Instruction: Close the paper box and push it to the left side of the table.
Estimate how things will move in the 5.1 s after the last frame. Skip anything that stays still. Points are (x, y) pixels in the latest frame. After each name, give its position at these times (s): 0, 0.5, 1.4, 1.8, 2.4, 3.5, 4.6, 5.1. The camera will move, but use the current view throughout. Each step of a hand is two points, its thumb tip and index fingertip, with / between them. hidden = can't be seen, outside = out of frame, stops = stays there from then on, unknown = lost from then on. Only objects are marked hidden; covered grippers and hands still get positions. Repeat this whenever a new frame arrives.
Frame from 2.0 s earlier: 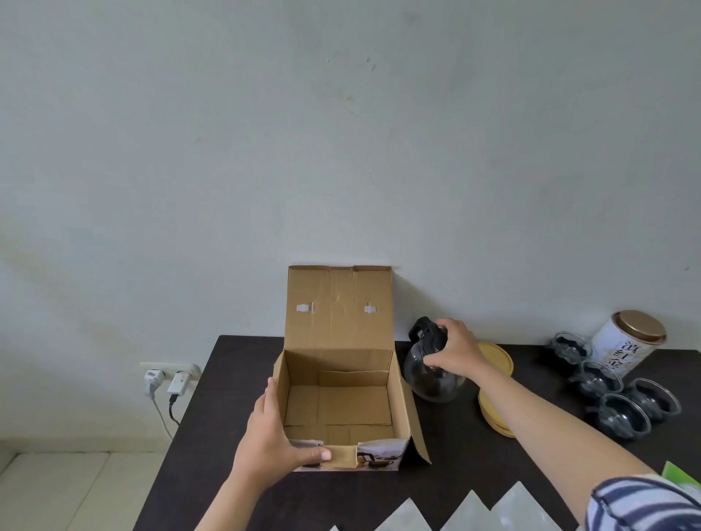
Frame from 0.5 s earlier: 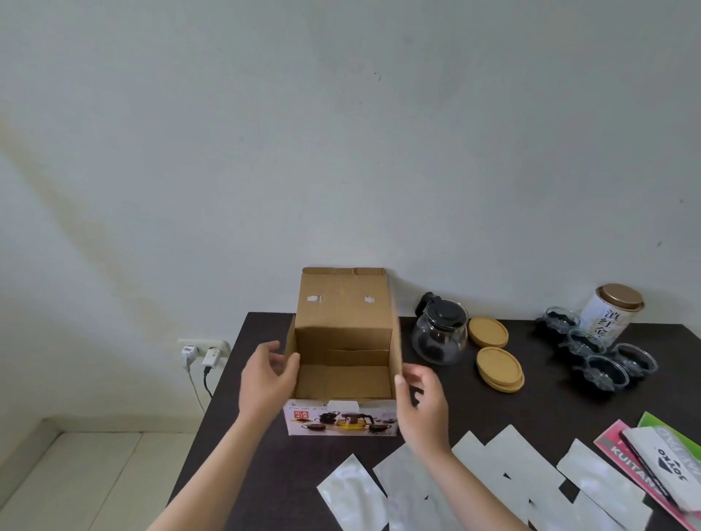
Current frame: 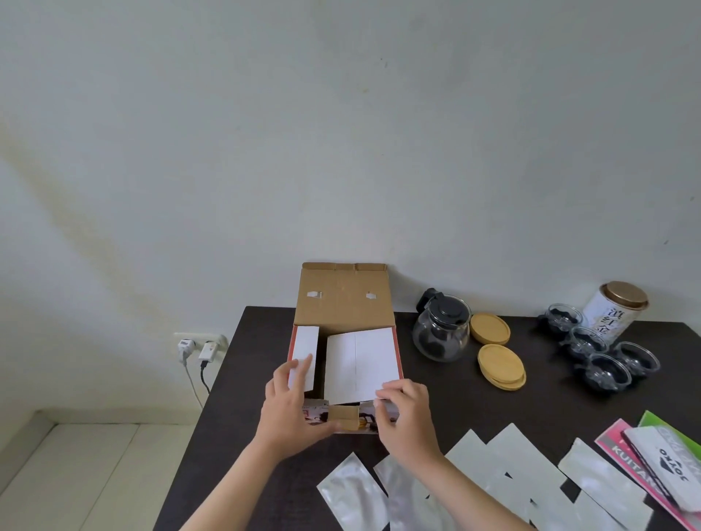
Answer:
red cardboard tea set box: (346, 374) (349, 373) (343, 376) (343, 376) (344, 377) (343, 374) (341, 313) (337, 311)
left hand: (343, 421)/(309, 354) (341, 424)/(329, 369) (301, 383)/(276, 357) (297, 389)/(286, 365) (298, 396)/(287, 371) (299, 394)/(284, 365) (310, 323)/(279, 333) (460, 386)/(414, 364)
right hand: (375, 400)/(374, 394) (370, 311)/(398, 297) (385, 390)/(392, 355) (385, 392)/(395, 355) (359, 416)/(358, 398) (353, 399)/(385, 357) (372, 329)/(402, 297) (479, 375)/(502, 348)

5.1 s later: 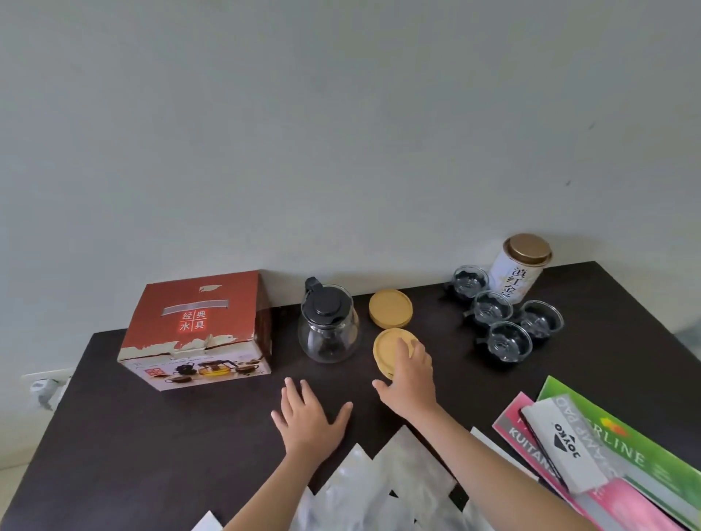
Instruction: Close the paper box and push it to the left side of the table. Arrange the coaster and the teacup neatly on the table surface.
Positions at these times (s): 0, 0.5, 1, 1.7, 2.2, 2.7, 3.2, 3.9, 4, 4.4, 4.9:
round wooden coaster: (393, 349) (387, 345) (443, 335) (448, 326) stops
round wooden coaster: (390, 307) (390, 307) (390, 307) (390, 301) (388, 295) (427, 293) (432, 290) stops
glass teacup with black handle: (468, 284) (468, 284) (468, 284) (468, 284) (468, 284) (468, 284) (479, 279) (406, 289) (387, 298) (375, 303) (378, 304)
left hand: (348, 396)/(300, 376) (358, 389)/(312, 377) stops
right hand: (372, 377)/(398, 338) (375, 374)/(397, 326) (442, 367)/(437, 314) (379, 327)/(398, 294) (378, 326)/(391, 282) (424, 325)/(423, 293) (437, 285)/(450, 271) (399, 301)/(414, 271) (383, 312)/(390, 278) (375, 319)/(379, 280) (467, 317)/(492, 291)

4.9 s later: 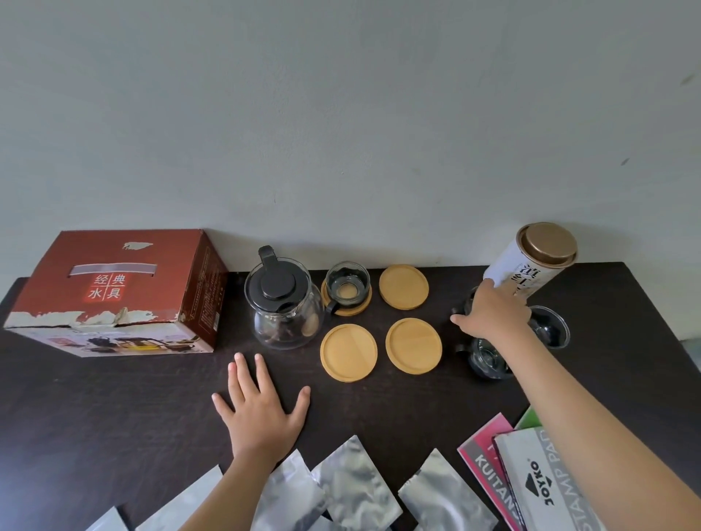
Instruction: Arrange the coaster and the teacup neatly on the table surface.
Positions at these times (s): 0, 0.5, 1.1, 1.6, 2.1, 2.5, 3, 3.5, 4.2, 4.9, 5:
glass teacup with black handle: (484, 305) (437, 282) (409, 276) stops
glass teacup with black handle: (491, 359) (491, 359) (491, 359) (493, 352) (377, 340) (345, 343) stops
glass teacup with black handle: (548, 328) (548, 328) (548, 328) (548, 328) (548, 328) (548, 328) (548, 328) (539, 323) (480, 322) (411, 338) (412, 340)
right hand: (451, 315)/(490, 287) (422, 300)/(448, 264) (415, 315)/(440, 271) (469, 353)/(507, 324) (362, 355)/(386, 308) (330, 358)/(347, 311) (367, 359)/(400, 309) (500, 322)/(544, 302) (444, 332)/(481, 303) (382, 361)/(411, 304) (385, 365)/(424, 305)

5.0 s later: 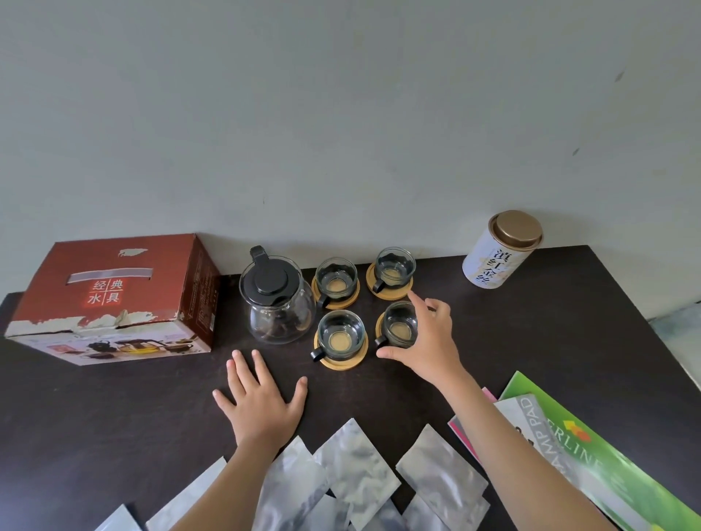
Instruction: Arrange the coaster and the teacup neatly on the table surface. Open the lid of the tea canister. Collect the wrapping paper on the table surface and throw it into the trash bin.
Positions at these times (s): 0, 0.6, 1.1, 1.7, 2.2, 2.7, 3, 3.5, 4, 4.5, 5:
gold tea canister lid: (516, 229) (516, 229) (514, 227) (557, 292) (488, 314) stops
silver foil wrappers: (337, 480) (337, 480) (337, 480) (337, 480) (337, 480) (337, 480) (337, 480) (292, 451) (291, 443) (294, 442) (297, 445)
left hand: (301, 376)/(255, 356) (373, 342)/(350, 314) (516, 274)/(473, 237) (518, 268)/(482, 237) (513, 268)/(479, 236) (505, 275)/(452, 241) (495, 313)/(448, 284) outside/(272, 504) outside outside outside
right hand: (377, 350)/(409, 292) (459, 314)/(481, 281) (503, 235)/(527, 211) (546, 298)/(578, 279) (481, 324)/(504, 296) (486, 330)/(520, 295) (503, 362)/(523, 331) (427, 521)/(444, 473) outside outside outside/(391, 526)

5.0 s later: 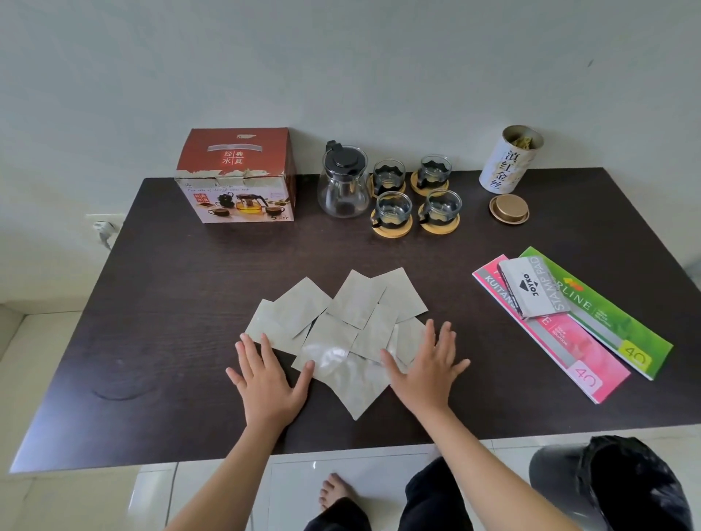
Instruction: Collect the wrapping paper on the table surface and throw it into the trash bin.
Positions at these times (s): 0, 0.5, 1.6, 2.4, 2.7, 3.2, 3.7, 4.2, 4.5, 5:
silver foil wrappers: (342, 334) (343, 337) (336, 341) (329, 343) (331, 340) (332, 342) (321, 335) (313, 338) (306, 335) (309, 341)
left hand: (314, 361)/(265, 336) (341, 401)/(295, 336) (339, 391)/(288, 334) (333, 380)/(289, 334) (331, 376)/(289, 330) (313, 367)/(282, 332) (304, 361)/(279, 333) (304, 364)/(285, 331) (296, 354)/(263, 329) (278, 333)/(279, 318)
right hand: (383, 349)/(429, 322) (370, 316)/(402, 301) (317, 316)/(322, 274) (353, 341)/(355, 317) (360, 346)/(363, 317) (366, 363)/(367, 326) (331, 373)/(344, 335) (317, 362)/(344, 326) (302, 360)/(336, 322) (285, 399)/(323, 321)

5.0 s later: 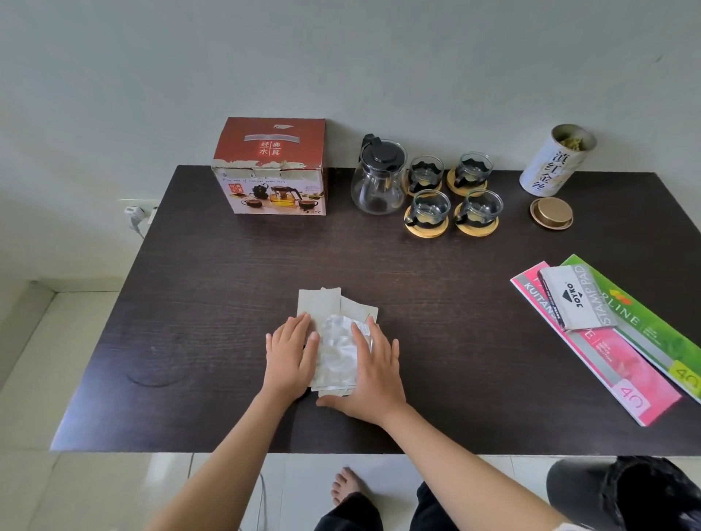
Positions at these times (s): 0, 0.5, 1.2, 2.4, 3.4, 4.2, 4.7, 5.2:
silver foil wrappers: (336, 339) (339, 345) (348, 346) (287, 192) (366, 182) outside outside hidden
left hand: (311, 331)/(310, 315) (315, 337)/(316, 320) (336, 361)/(325, 353) (269, 200)/(269, 191) (349, 182)/(341, 173) outside outside outside
right hand: (316, 399)/(356, 321) (313, 396)/(367, 320) (328, 378)/(379, 312) (302, 190)/(312, 172) (376, 189)/(383, 175) outside outside outside

